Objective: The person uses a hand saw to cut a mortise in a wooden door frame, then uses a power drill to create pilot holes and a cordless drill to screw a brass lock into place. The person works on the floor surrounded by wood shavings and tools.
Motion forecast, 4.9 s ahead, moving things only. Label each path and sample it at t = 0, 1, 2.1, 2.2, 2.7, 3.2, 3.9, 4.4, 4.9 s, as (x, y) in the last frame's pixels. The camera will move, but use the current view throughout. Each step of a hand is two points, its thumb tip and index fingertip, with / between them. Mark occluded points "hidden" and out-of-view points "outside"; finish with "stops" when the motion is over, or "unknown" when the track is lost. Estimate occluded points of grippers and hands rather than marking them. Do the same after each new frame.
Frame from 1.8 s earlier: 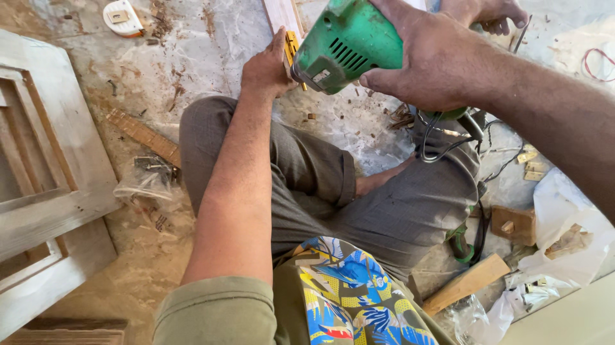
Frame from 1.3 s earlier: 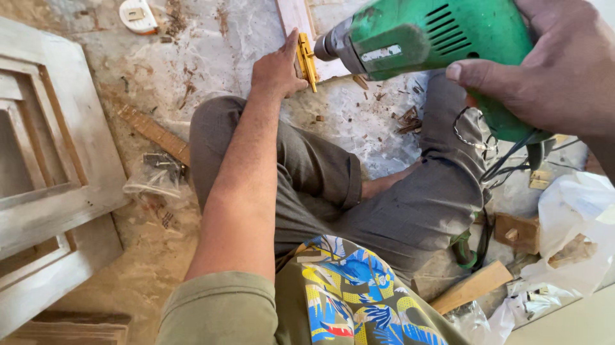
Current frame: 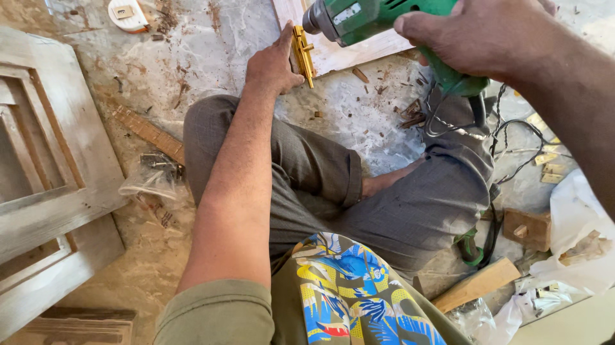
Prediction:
green power drill with grey metal nose: (399, 19) (357, 17) (364, 3) (363, 5) (341, 13) outside (587, 80) (535, 50) (524, 59)
brass sliding bolt lock: (304, 55) (302, 55) (307, 54) (307, 55) (307, 57) (304, 54) (282, 55) (267, 55) (285, 56)
left hand: (299, 84)/(285, 20) (297, 80)/(285, 16) (304, 79)/(287, 11) (305, 79)/(287, 10) (303, 79)/(287, 11) (301, 79)/(284, 13) (274, 65)/(255, 25) (255, 48)/(231, 41) (263, 26)/(247, 20)
right hand: (404, 28)/(424, 38) (374, 13)/(394, 19) (384, 5)/(395, 19) (382, 5)/(393, 16) (365, 15)/(385, 14) (378, 7)/(394, 5) (551, 112)/(540, 97) (524, 58)/(516, 47) (493, 103)/(511, 97)

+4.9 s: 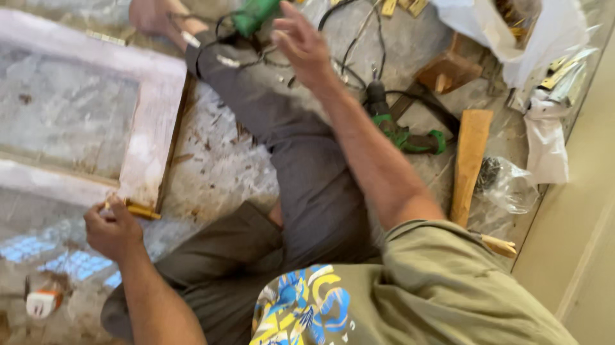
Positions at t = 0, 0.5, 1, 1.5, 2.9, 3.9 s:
green and black drill driver: (392, 127) (401, 119) (393, 114) (380, 106) (284, 205) (156, 172)
brass sliding bolt lock: (135, 209) (130, 208) (130, 208) (130, 208) (130, 208) (151, 188)
small screw: hidden hidden hidden hidden (189, 218) (120, 190)
left hand: (115, 199)/(107, 206) (39, 310)/(29, 307) (154, 304)/(151, 304) (107, 300)/(98, 298) (177, 227)/(177, 210) (188, 183)/(129, 175)
right hand: (286, 37)/(296, 10) (412, 125)/(402, 95) unknown

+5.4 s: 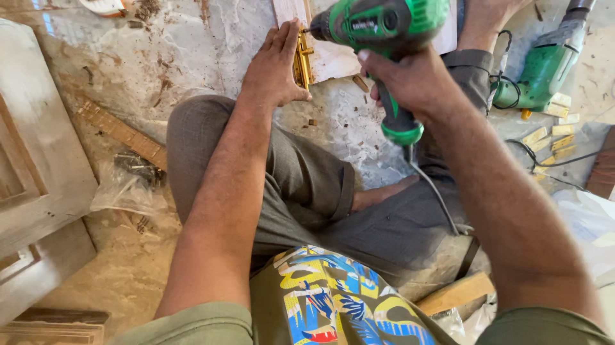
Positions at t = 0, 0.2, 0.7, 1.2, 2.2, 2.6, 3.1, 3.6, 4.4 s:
green and black drill driver: (384, 27) (362, 23) (338, 23) (480, 167) (435, 207) (434, 223) (380, 205) (380, 201) (408, 178)
small screw: hidden hidden hidden hidden hidden hidden (312, 86) (307, 100) (332, 77)
left hand: (306, 100)/(294, 19) (309, 98)/(294, 17) (314, 94)/(298, 18) (316, 30)/outside (96, 54)/(90, 47) (103, 45)/(99, 32) (299, 81)/(307, 73) (305, 89)/(312, 84) (298, 66)/(309, 57)
right hand: (362, 59)/(366, 53) (346, 39)/(356, 39) (341, 49)/(354, 33) (460, 189)/(483, 165) (427, 223)/(462, 205) (417, 231)/(442, 207) (361, 221)/(372, 195) (367, 212)/(375, 188) (375, 194)/(381, 176)

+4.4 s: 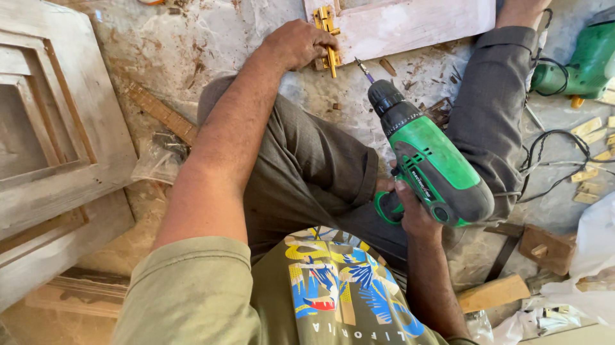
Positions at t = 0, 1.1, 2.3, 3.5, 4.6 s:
green and black drill driver: (434, 165) (411, 51) (466, 137) (369, 140) (359, 142)
left hand: (325, 54)/(336, 45) (338, 52)/(351, 46) outside (283, 56)/(285, 47) (271, 45)/(278, 45)
right hand: (398, 181)/(405, 162) (394, 95)/(403, 96) (428, 161)/(436, 144) (346, 167)/(365, 151) (344, 170)/(359, 144)

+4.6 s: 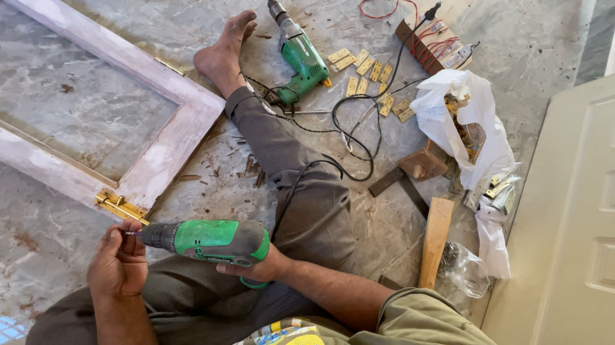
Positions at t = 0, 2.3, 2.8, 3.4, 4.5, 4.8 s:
green and black drill driver: (211, 241) (172, 156) (284, 160) (369, 241) (357, 226) (332, 241)
right hand: (221, 270)/(214, 241) (190, 184)/(179, 167) (291, 189)/(277, 169) (391, 257)/(381, 231) (351, 256)/(346, 228) (329, 273)/(320, 248)

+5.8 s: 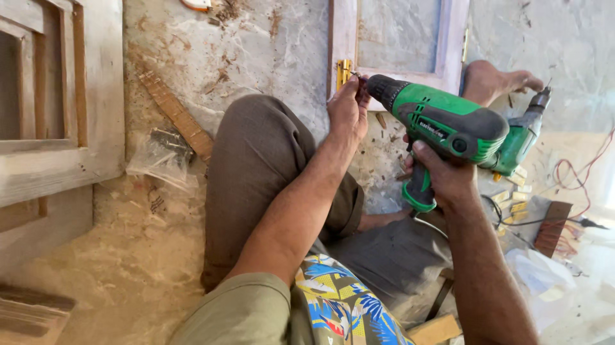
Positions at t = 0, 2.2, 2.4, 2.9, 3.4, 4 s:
green and black drill driver: (442, 123) (384, 72) (399, 125) (473, 290) (403, 301) (399, 291)
brass sliding bolt lock: (344, 75) (344, 75) (344, 75) (344, 75) (331, 89) (330, 87)
left hand: (353, 74)/(360, 72) (363, 12)/outside (280, 13)/(296, 17) (284, 19)/(289, 20) (329, 92)/(329, 80) (328, 78)/(327, 70)
right hand: (416, 148)/(417, 134) (394, 100)/(384, 66) (428, 148)/(408, 91) (443, 289)/(483, 292) (382, 303)/(418, 308) (383, 303)/(409, 294)

